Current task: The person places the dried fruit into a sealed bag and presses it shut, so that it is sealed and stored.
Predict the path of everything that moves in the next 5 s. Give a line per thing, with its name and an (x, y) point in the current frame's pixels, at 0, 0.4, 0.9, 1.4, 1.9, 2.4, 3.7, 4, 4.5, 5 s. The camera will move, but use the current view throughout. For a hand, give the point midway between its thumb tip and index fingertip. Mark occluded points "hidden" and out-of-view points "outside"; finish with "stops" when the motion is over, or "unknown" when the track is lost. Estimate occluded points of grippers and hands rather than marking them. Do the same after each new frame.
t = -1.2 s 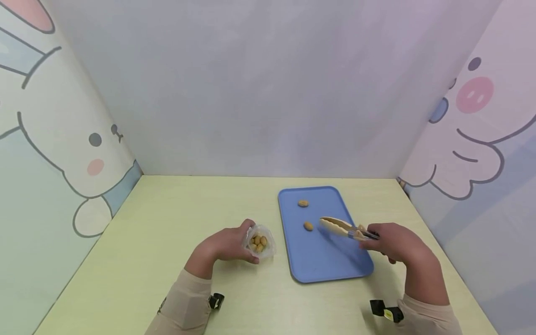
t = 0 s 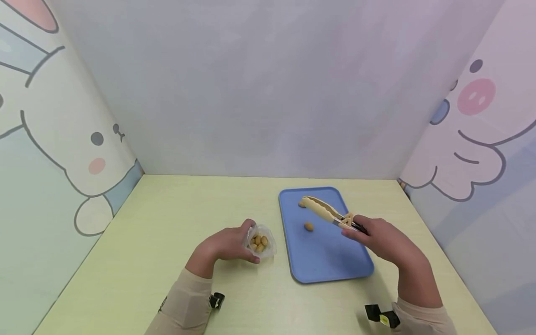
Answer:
yellow-tipped metal tongs: (338, 220) (319, 228) (293, 244) (288, 248) (287, 244) (288, 247) (340, 229) (337, 232) (338, 236) hidden
clear zip bag of dried fruit: (260, 242) (260, 242) (260, 243) (261, 243) (262, 242) (262, 243) (260, 230) (260, 230) (260, 229) hidden
brown dried fruit piece: (307, 199) (287, 211) (261, 235) (259, 240) hidden hidden hidden hidden hidden hidden
left hand: (256, 247) (257, 247) (257, 248) (257, 248) (258, 246) (259, 248) (256, 236) stops
right hand: (354, 237) (334, 245) (309, 260) (302, 262) (296, 258) (303, 262) (351, 247) (349, 244) (350, 249) unknown

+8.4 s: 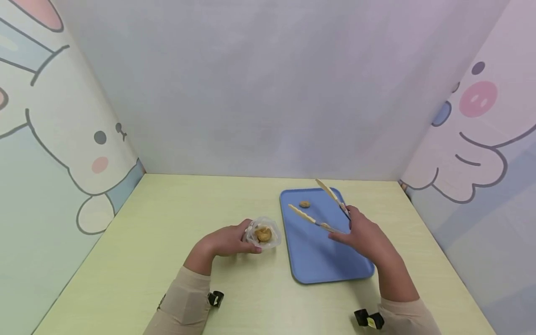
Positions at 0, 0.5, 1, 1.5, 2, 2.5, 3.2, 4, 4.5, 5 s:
yellow-tipped metal tongs: (331, 215) (327, 219) (324, 220) (326, 219) (320, 222) (324, 221) (329, 216) (308, 234) (293, 242) hidden
brown dried fruit piece: (305, 204) (305, 204) (305, 204) (305, 204) (302, 206) (304, 207) (304, 196) (275, 220) (260, 231) hidden
right hand: (341, 224) (337, 234) (335, 237) (336, 237) (331, 239) (335, 238) (341, 225) (323, 244) (307, 252) unknown

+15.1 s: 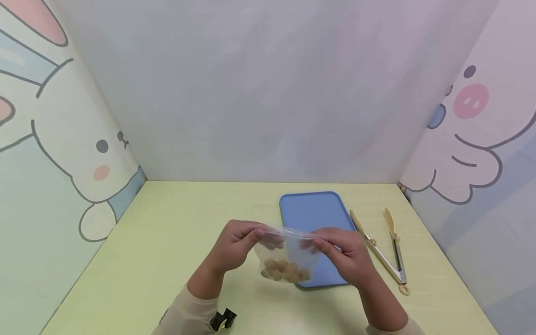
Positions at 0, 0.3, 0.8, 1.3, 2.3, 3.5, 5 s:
clear zip bag of dried fruit: (286, 255) (287, 256) (290, 258) (287, 262) (289, 258) (290, 275) (290, 276)
left hand: (270, 237) (271, 238) (272, 242) (273, 246) (265, 247) (273, 260) (286, 259)
right hand: (312, 246) (315, 250) (316, 249) (313, 249) (326, 252) (311, 264) (300, 260)

